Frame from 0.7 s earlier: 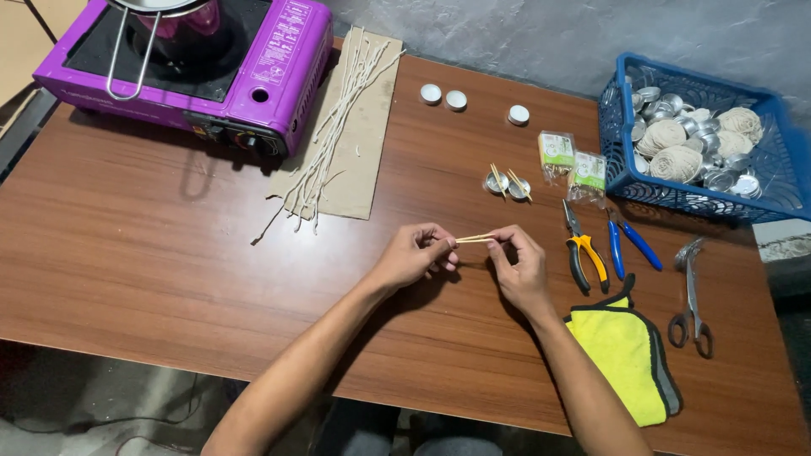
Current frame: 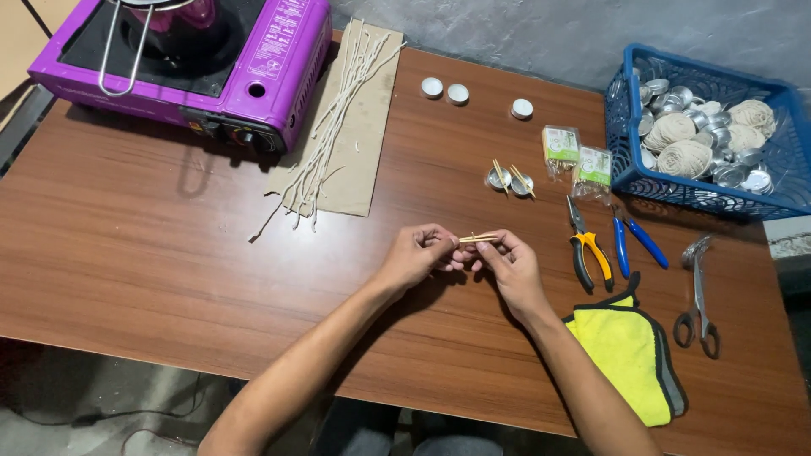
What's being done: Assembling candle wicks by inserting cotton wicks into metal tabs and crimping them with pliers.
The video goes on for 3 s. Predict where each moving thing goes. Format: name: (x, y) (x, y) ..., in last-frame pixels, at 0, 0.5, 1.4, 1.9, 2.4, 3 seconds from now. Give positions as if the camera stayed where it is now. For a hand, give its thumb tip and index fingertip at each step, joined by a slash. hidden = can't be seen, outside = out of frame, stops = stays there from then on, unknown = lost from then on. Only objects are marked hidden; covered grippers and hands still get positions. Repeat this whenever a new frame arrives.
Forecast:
pair of wooden toothpicks: (476, 239) (476, 239) (471, 249) (467, 252) (478, 255) (470, 259)
left hand: (456, 240)/(459, 244) (458, 243)/(461, 245) (457, 247)/(462, 251) (455, 252)/(459, 253) (469, 260)/(484, 249) (467, 262)/(473, 259)
right hand: (479, 245)/(475, 239) (475, 248)/(479, 227) (478, 252)/(472, 243) (476, 255)/(473, 252) (481, 257)/(474, 252) (477, 265)/(471, 256)

